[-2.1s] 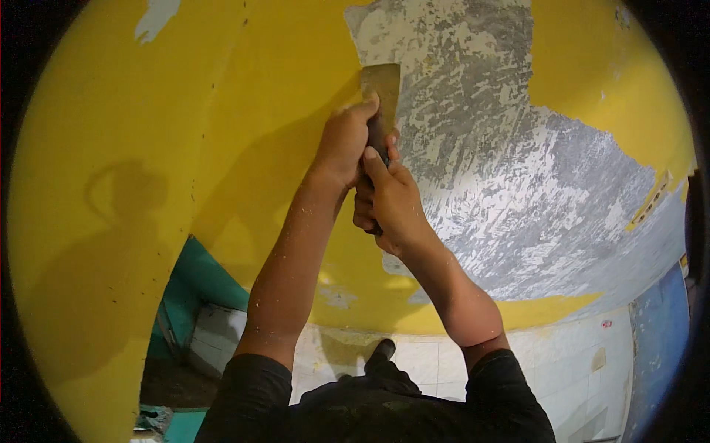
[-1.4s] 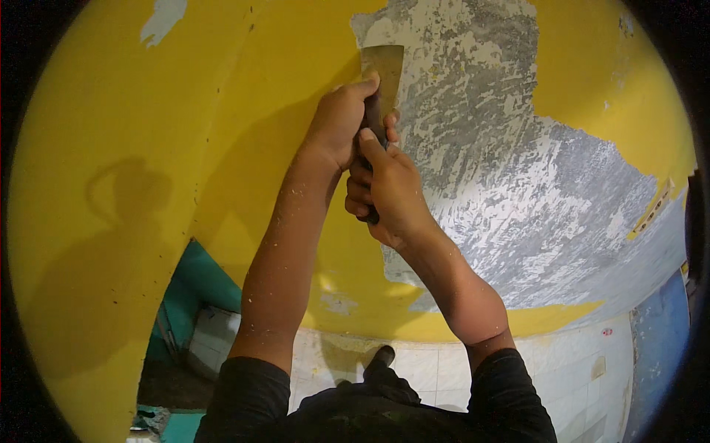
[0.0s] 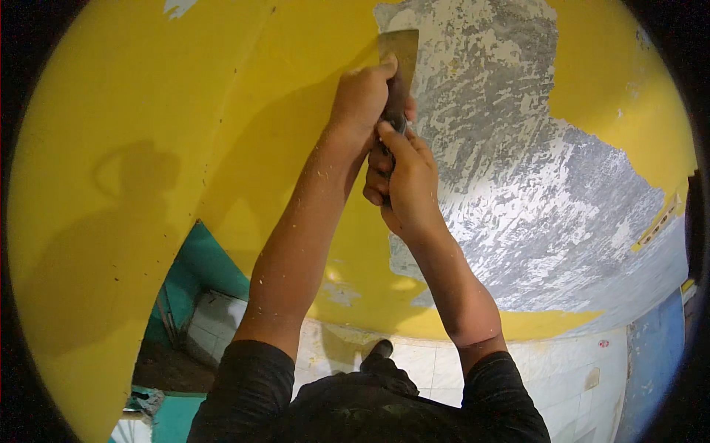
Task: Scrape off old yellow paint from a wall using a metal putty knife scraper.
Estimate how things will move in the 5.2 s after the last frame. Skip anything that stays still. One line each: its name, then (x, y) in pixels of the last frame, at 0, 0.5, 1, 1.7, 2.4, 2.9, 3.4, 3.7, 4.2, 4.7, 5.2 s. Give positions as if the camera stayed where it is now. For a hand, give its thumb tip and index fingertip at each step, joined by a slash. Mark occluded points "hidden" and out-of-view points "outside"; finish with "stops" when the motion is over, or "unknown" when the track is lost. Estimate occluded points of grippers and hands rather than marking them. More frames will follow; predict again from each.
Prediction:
metal putty knife with black handle: (395, 102) (385, 114) (381, 106) (381, 86) (382, 90) (444, 387) (419, 398) (421, 343) (405, 299) (405, 297) (406, 292)
left hand: (392, 58)/(401, 90) (389, 71)/(395, 96) (383, 58)/(391, 81) (388, 41)/(397, 76) (383, 46)/(393, 72) (287, 387)/(286, 394) (300, 368)/(297, 371) (327, 324)/(332, 330) (303, 380)/(308, 380) (377, 300)/(384, 307) (398, 281)/(405, 292)
right hand: (385, 127)/(381, 139) (392, 132)/(370, 146) (388, 120)/(366, 137) (392, 94)/(368, 108) (390, 100)/(372, 119) (423, 396)/(426, 396) (413, 406)/(417, 407) (420, 351)/(423, 351) (409, 308)/(412, 308) (406, 309)/(410, 314) (408, 306)/(417, 305)

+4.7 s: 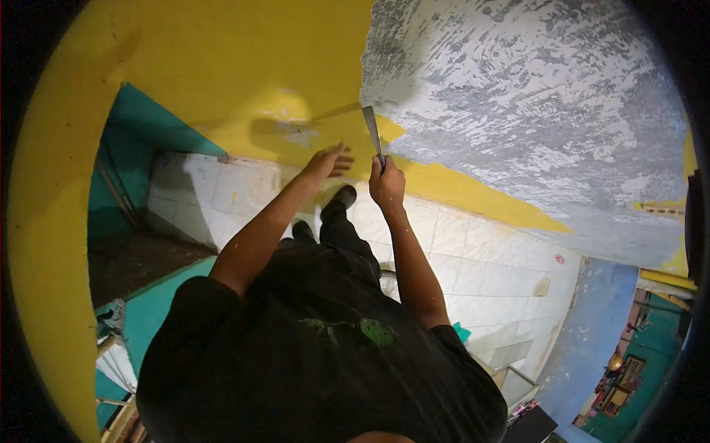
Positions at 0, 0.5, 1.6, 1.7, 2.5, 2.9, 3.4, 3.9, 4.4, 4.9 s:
metal putty knife with black handle: (377, 144) (379, 139) (384, 136) (391, 141) (396, 137) (383, 127) (395, 131) stops
left hand: (341, 145)/(349, 153) (369, 124)/(377, 139) (373, 125)/(382, 132) (376, 126)/(386, 133) (374, 118)/(387, 125) (365, 112)/(381, 118) (374, 112)/(388, 117) stops
right hand: (376, 159)/(381, 166) (379, 157)/(390, 156) (393, 155)/(397, 145) (398, 156)/(401, 144) (402, 157)/(397, 142) (398, 148)/(391, 140) (407, 148)/(399, 143) (401, 151)/(394, 143) stops

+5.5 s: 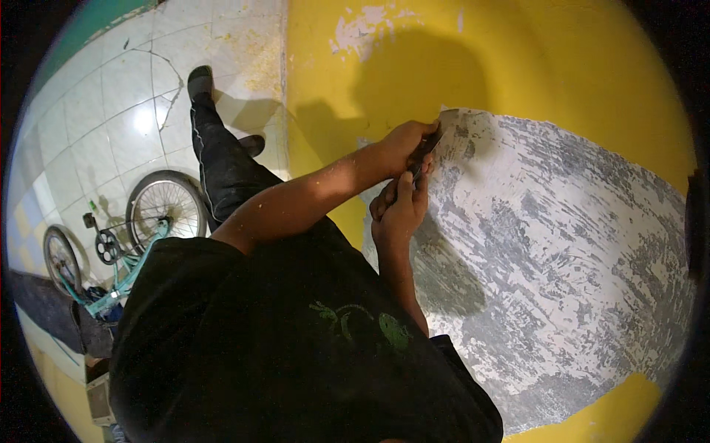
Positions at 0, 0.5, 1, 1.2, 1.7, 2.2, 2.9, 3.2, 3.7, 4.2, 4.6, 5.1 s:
metal putty knife with black handle: (425, 147) (418, 146) (398, 140) (392, 125) (383, 113) (383, 113) (390, 120) (389, 127) (388, 121) (392, 123) (413, 126) (389, 126)
left hand: (437, 121)/(436, 139) (428, 121)/(425, 145) (414, 128)/(408, 141) (410, 118)/(398, 132) (408, 108)/(385, 114) (411, 107)/(383, 112) (421, 117)/(398, 125) (416, 121)/(393, 129) (413, 118)/(387, 120) (421, 122)/(392, 124) (440, 124)/(412, 124) (418, 122)/(392, 125)
right hand: (409, 172)/(413, 160) (403, 170)/(400, 158) (378, 147)/(364, 141) (374, 128)/(364, 119) (367, 101)/(352, 96) (370, 100)/(351, 99) (379, 109)/(379, 110) (372, 111)/(366, 110) (368, 102)/(370, 105) (371, 104)/(369, 107) (400, 108)/(396, 110) (372, 111)/(371, 109)

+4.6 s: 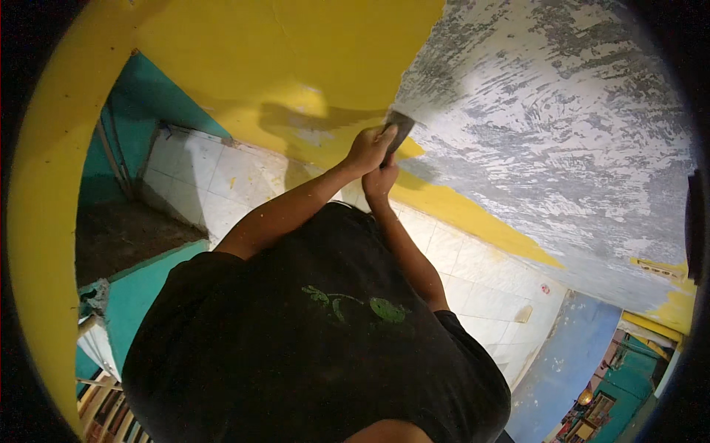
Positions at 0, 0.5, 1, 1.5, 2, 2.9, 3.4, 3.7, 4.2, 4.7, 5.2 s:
metal putty knife with black handle: (390, 144) (387, 153) (379, 156) (376, 157) (377, 151) (382, 150) (381, 148) (378, 153) (388, 141) (381, 155) (381, 149)
left hand: (395, 127)/(389, 144) (390, 137)/(386, 152) (384, 139)/(379, 158) (383, 140)/(378, 158) (383, 137)/(375, 156) (387, 136)/(379, 155) (387, 135)/(380, 152) (383, 141)/(374, 156) (393, 132)/(384, 149) (385, 140)/(376, 157) (387, 136)/(377, 155)
right hand: (373, 148)/(376, 147) (371, 159)/(371, 154) (366, 159)/(366, 156) (362, 162)/(363, 162) (365, 159)/(366, 154) (367, 154)/(363, 156) (367, 151)/(364, 153) (366, 158)/(364, 157) (369, 148)/(372, 146) (366, 160)/(365, 157) (364, 157)/(365, 154)

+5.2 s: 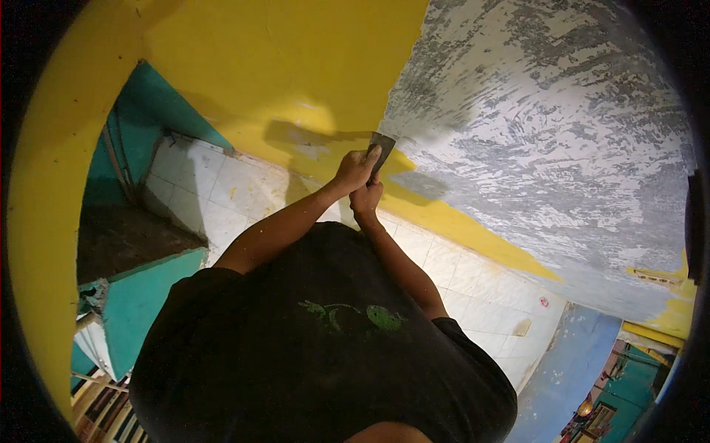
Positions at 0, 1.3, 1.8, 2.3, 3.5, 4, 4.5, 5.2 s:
metal putty knife with black handle: (374, 164) (368, 166) (385, 155) (370, 167) (373, 166) (372, 166) (377, 163) (379, 162)
left hand: (379, 151)/(369, 169) (371, 151)/(374, 167) (387, 143)/(384, 161) (371, 152)/(371, 171) (376, 151)/(368, 165) (375, 152)/(369, 170) (381, 150)/(374, 163) (380, 149)/(374, 163)
right hand: (357, 172)/(359, 169) (357, 174)/(350, 181) (364, 161)/(366, 156) (355, 174)/(357, 172) (353, 175)/(359, 171) (352, 174)/(356, 176) (357, 167)/(361, 164) (357, 169)/(366, 161)

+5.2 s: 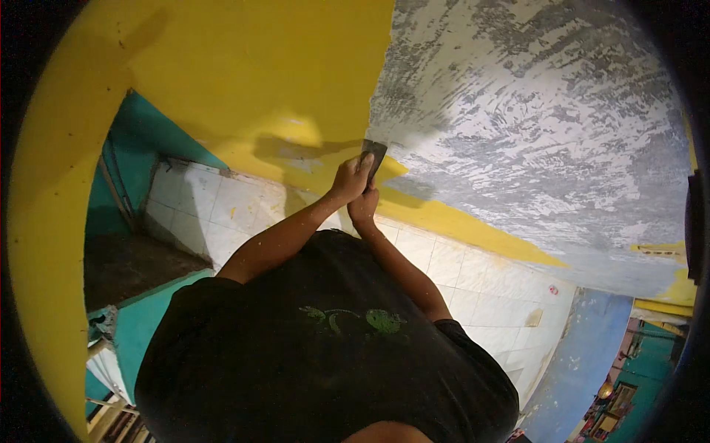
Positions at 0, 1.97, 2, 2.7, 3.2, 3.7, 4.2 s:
metal putty knife with black handle: (371, 168) (365, 175) (366, 174) (367, 166) (373, 156) (376, 150) (370, 160)
right hand: (350, 177)/(358, 169) (348, 181)/(350, 186) (348, 181)/(350, 187) (350, 176)/(355, 171) (352, 168)/(356, 165) (352, 164)/(360, 157) (351, 170)/(355, 166)

